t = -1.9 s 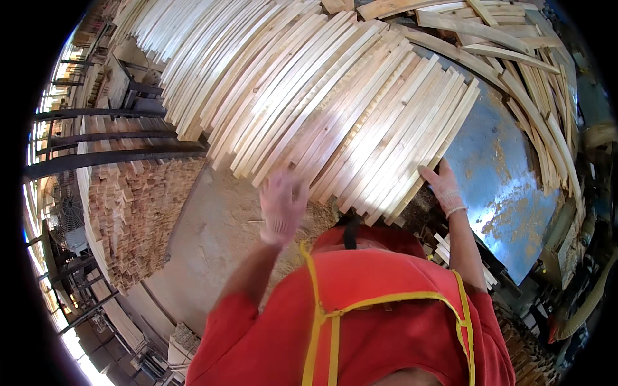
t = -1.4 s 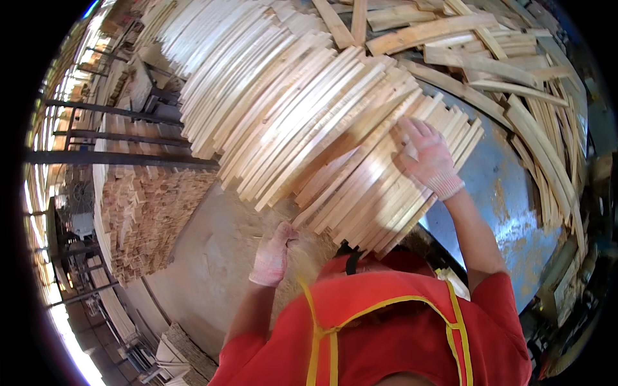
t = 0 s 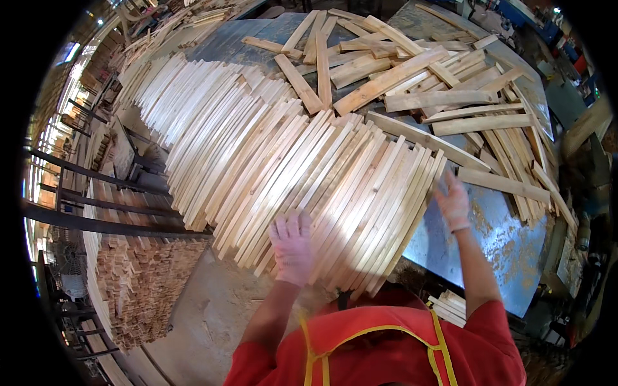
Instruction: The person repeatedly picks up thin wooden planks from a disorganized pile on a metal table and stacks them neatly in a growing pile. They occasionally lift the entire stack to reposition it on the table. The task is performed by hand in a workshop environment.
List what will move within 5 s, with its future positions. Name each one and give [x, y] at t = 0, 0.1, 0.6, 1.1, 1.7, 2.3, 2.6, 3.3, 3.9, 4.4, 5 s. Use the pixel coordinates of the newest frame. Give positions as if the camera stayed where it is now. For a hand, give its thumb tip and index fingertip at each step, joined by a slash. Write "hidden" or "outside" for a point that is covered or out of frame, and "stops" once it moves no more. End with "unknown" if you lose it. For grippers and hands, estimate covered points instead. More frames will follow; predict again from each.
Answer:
thin wooden plank: [428, 140] [428, 139] [444, 128] [420, 220] [412, 222] [412, 222] [412, 222] hidden hidden hidden hidden
thin wooden plank: [504, 184] [504, 184] [504, 184] [504, 184] [506, 174] [439, 239] [434, 222] [434, 222] hidden hidden hidden
thin wooden plank: hidden hidden hidden hidden hidden [518, 116] [518, 116] [487, 190] [425, 230] hidden hidden
thin wooden plank: hidden hidden hidden hidden hidden [561, 190] [561, 190] [561, 190] [495, 178] [453, 219] [427, 225]
thin wooden plank: hidden hidden hidden hidden hidden hidden hidden hidden [549, 173] [549, 173] [514, 130]
left hand: [311, 237]/[305, 211] [342, 249]/[338, 223] [391, 269]/[398, 242] [394, 263]/[396, 238] [398, 267]/[407, 244] [401, 266]/[408, 239] [411, 272]/[420, 244] [407, 270]/[418, 246] [406, 272]/[419, 243] [416, 265]/[426, 235] [419, 263]/[430, 237]
right hand: [436, 190]/[447, 171] [447, 161]/[452, 142] [481, 165]/[486, 160] [400, 252]/[407, 250] [489, 170]/[493, 155] [445, 205]/[445, 210] [455, 180]/[464, 174] [455, 236]/[458, 221] [460, 192]/[467, 193] [426, 265]/[427, 246] [518, 163]/[528, 152]

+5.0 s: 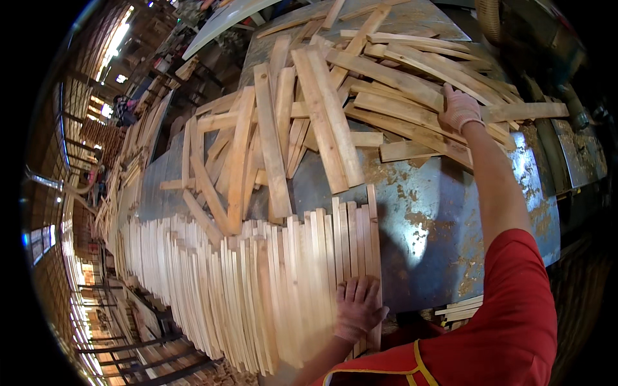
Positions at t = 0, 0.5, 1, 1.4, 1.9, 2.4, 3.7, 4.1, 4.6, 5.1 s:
thin wooden plank: [408, 85] [422, 247] [396, 269] hidden hidden hidden hidden hidden hidden hidden
bundle of wooden planks: hidden hidden [350, 280] [363, 274] [355, 280] [354, 278] [327, 298] [327, 298] [355, 284] [361, 288]
left hand: [385, 309]/[378, 284] [387, 304]/[378, 280] [336, 370]/[341, 369] [358, 361]/[358, 361] [326, 325]/[302, 312] [363, 375]/[368, 369] [290, 347]/[271, 334] [313, 357]/[320, 352] [316, 313]/[306, 307] [332, 291]/[309, 273]
right hand: [440, 115]/[444, 90] [425, 305]/[428, 283] [402, 274]/[415, 249] [392, 257]/[405, 229] [388, 274]/[400, 243] [386, 281]/[398, 254] [279, 322]/[288, 301] [372, 289]/[389, 266] [389, 250]/[396, 234] [403, 259]/[410, 244]

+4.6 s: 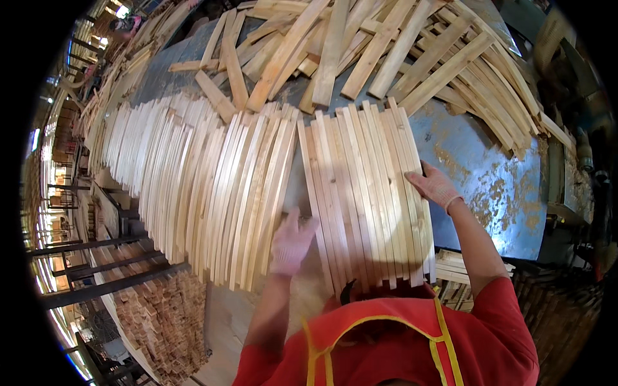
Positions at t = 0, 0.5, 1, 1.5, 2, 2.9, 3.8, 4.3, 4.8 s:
bundle of wooden planks: [367, 198] [382, 197] [384, 205] [362, 197] [336, 196] [336, 196] [336, 196] [356, 192] [361, 194]
pair of thin wooden planks: hidden hidden hidden [410, 204] [387, 208] [405, 224] [380, 202] hidden hidden
left hand: [315, 220]/[301, 214] [347, 194]/[322, 173] [318, 202]/[324, 161] [294, 209]/[294, 201] [313, 308]/[313, 298] [319, 310]/[321, 293] [268, 237]/[251, 214] [311, 276]/[322, 274] [306, 261]/[292, 262]
right hand: [407, 176]/[412, 167] [425, 184]/[430, 176] [467, 197]/[480, 175] [419, 232]/[419, 211] [393, 219]/[397, 192] [393, 272]/[407, 248] [375, 224]/[388, 210] [388, 213]/[404, 184] [396, 200]/[406, 179]

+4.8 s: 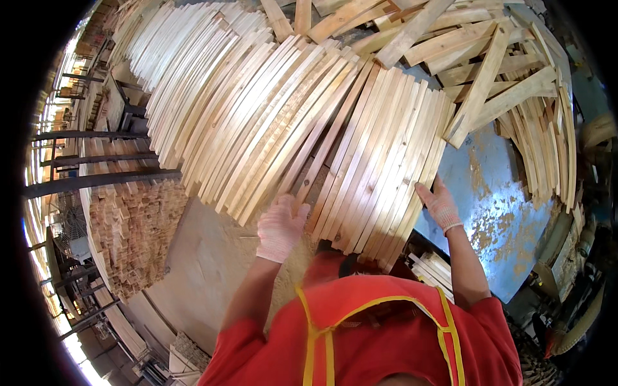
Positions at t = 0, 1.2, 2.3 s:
bundle of wooden planks: [381, 164] [261, 183] [81, 217]
left hand: [306, 208]/[291, 203] [205, 288]/[175, 248] [89, 246]/[84, 243]
right hand: [416, 184]/[431, 169] [273, 258]/[291, 209] [80, 205]/[78, 187]

